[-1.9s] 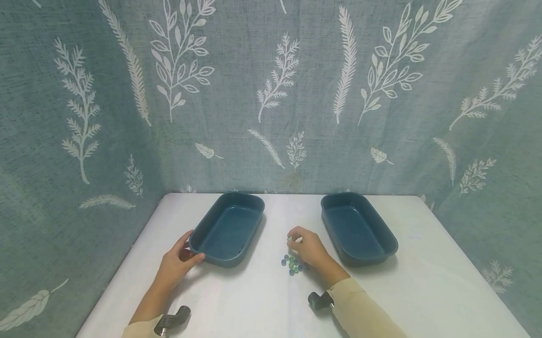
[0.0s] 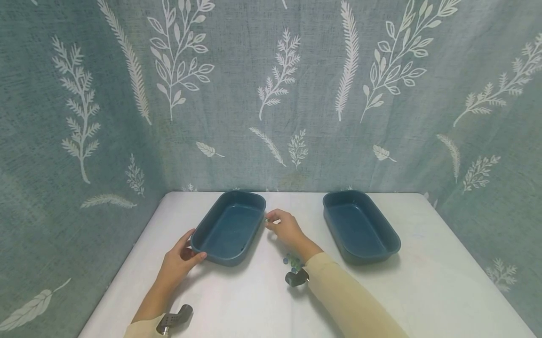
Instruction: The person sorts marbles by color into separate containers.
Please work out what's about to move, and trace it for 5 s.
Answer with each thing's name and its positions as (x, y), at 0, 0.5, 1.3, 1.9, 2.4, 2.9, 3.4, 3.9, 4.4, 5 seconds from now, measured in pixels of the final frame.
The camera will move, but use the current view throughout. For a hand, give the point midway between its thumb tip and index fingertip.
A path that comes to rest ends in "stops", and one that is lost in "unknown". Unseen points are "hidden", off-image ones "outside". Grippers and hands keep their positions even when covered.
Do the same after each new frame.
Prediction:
green glass marble: (267, 221) (261, 216) (259, 210) (258, 209) (201, 242) stops
right hand: (259, 220) (254, 216) (253, 210) (252, 209) (252, 211) (253, 212) (261, 214) (273, 220) (284, 231) (293, 247)

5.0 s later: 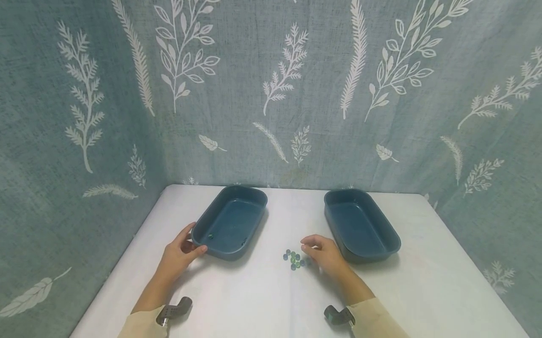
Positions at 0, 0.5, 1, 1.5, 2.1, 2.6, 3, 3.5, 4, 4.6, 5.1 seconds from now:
green glass marble: (297, 265) (297, 265) (297, 265) (297, 261) (296, 261) (296, 255) (296, 249) (293, 240) (288, 229) (280, 216) (277, 212)
right hand: (294, 244) (295, 257) (293, 260) (289, 260) (287, 261) (289, 256) (289, 248) (285, 238) (279, 227) (273, 215) (269, 211)

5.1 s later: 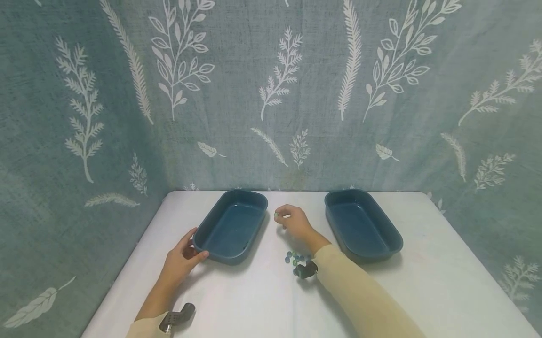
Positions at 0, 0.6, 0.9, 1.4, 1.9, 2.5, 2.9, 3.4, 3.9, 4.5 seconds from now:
green glass marble: (276, 216) (272, 213) (269, 211) (269, 206) (266, 207) (265, 209) (223, 220) (223, 220) hidden hidden
right hand: (268, 215) (264, 211) (261, 209) (261, 205) (259, 206) (258, 207) (258, 207) (258, 208) (260, 212) (269, 218)

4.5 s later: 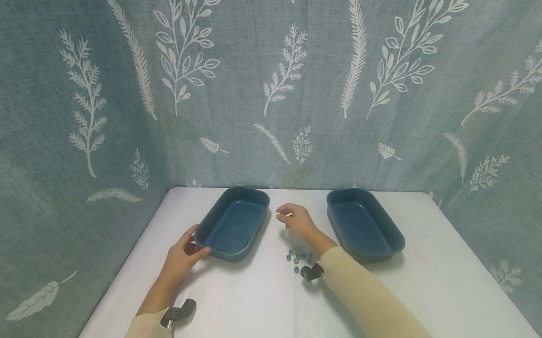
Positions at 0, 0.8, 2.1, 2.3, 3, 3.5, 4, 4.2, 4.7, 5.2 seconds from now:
green glass marble: (296, 252) (296, 252) (295, 250) (295, 248) (295, 247) (295, 241) (290, 232) (286, 229) (280, 219) (274, 216)
right hand: (270, 213) (288, 227) (287, 248) (287, 248) (287, 247) (286, 239) (282, 230) (278, 227) (272, 218) (265, 214)

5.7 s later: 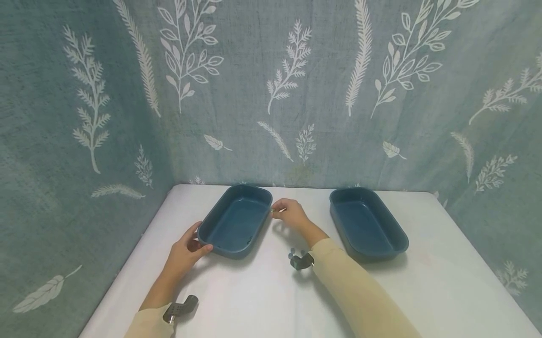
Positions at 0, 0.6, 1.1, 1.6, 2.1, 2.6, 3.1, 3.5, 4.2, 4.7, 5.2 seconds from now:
green glass marble: (273, 212) (276, 204) (285, 201) (282, 202) (279, 205) (258, 224) stops
right hand: (265, 210) (265, 205) (263, 203) (261, 203) (260, 204) (262, 207) (267, 208) (273, 211) (287, 228) (295, 242) (296, 251)

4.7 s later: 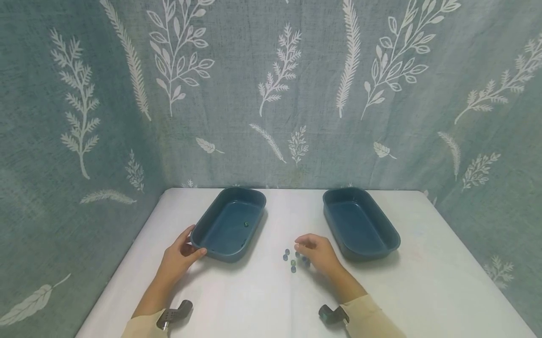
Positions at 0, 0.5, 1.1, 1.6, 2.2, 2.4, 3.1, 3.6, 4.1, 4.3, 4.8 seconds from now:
green glass marble: (293, 263) (293, 263) (293, 263) (293, 261) (293, 259) (292, 256) (290, 242) (274, 239) (255, 240) (248, 240) (242, 243)
right hand: (289, 243) (290, 251) (287, 257) (285, 258) (286, 257) (285, 255) (282, 241) (266, 239) (247, 240) (241, 240) (233, 242)

